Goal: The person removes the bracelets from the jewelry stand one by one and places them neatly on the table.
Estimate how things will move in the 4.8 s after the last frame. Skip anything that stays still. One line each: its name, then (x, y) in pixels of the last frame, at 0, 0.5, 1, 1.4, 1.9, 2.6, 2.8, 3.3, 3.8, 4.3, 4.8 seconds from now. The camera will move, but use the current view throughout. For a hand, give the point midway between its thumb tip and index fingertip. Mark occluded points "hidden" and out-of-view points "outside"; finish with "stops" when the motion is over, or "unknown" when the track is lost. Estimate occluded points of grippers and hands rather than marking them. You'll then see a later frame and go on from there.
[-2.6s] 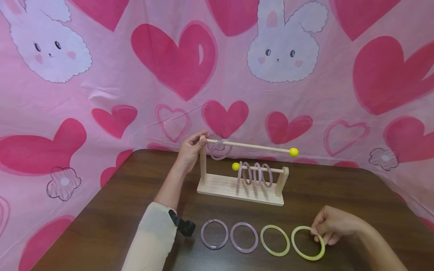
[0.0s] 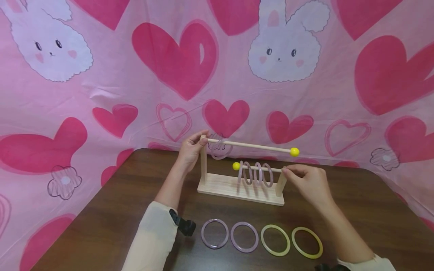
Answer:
translucent mauve bangle bracelet: (218, 148) (218, 148) (218, 148) (218, 148) (218, 148) (218, 148) (218, 148) (219, 148) (223, 149) (230, 151) (232, 151)
right hand: (285, 171) (274, 166) (259, 161) (242, 159) (232, 158) (218, 154) (214, 154) (210, 156) (217, 157) (230, 156) (238, 155)

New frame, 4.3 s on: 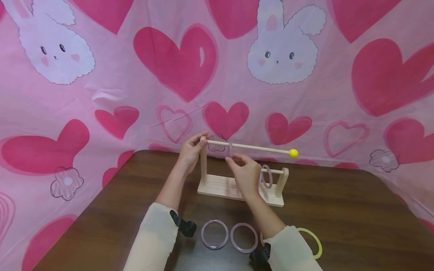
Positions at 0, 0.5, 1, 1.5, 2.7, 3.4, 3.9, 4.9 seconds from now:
translucent mauve bangle bracelet: (229, 152) (231, 152) (234, 152) (236, 152) (245, 153) (249, 153) (254, 153) (263, 154)
right hand: (229, 157) (237, 156) (239, 153) (242, 153) (250, 155) (257, 158) (261, 158) (269, 158)

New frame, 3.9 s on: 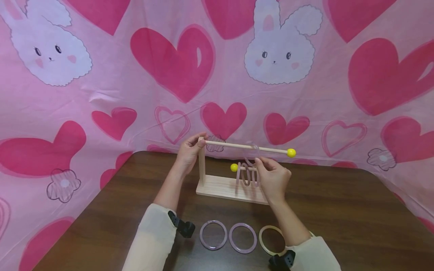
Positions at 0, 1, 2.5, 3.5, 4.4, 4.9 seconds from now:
translucent mauve bangle bracelet: (252, 154) (261, 154) (272, 155) (276, 154) (282, 154) (285, 154)
right hand: (258, 158) (267, 158) (281, 159) (288, 158) (296, 157) (299, 157)

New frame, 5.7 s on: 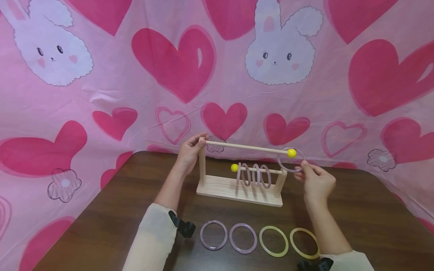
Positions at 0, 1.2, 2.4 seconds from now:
translucent mauve bangle bracelet: (292, 160) (308, 168) (312, 184)
right hand: (306, 164) (322, 171) (325, 183)

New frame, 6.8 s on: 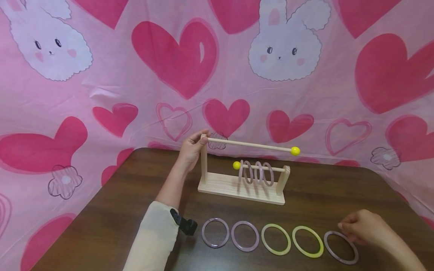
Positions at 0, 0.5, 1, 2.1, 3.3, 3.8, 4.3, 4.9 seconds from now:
right hand: (342, 229) (325, 217) (308, 208) (279, 199) (259, 188) (248, 185) (240, 179) (239, 177)

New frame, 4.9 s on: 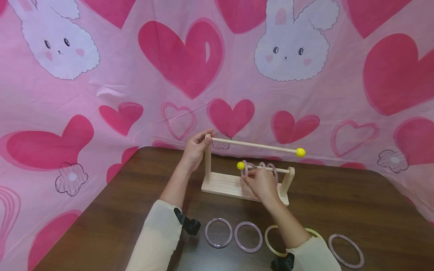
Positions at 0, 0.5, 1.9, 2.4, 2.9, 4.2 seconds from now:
pale pink bangle bracelet: (244, 174) (243, 172) (239, 167) (236, 171) (236, 176) (231, 198)
right hand: (243, 178) (244, 177) (247, 173) (245, 176) (244, 181) (239, 202)

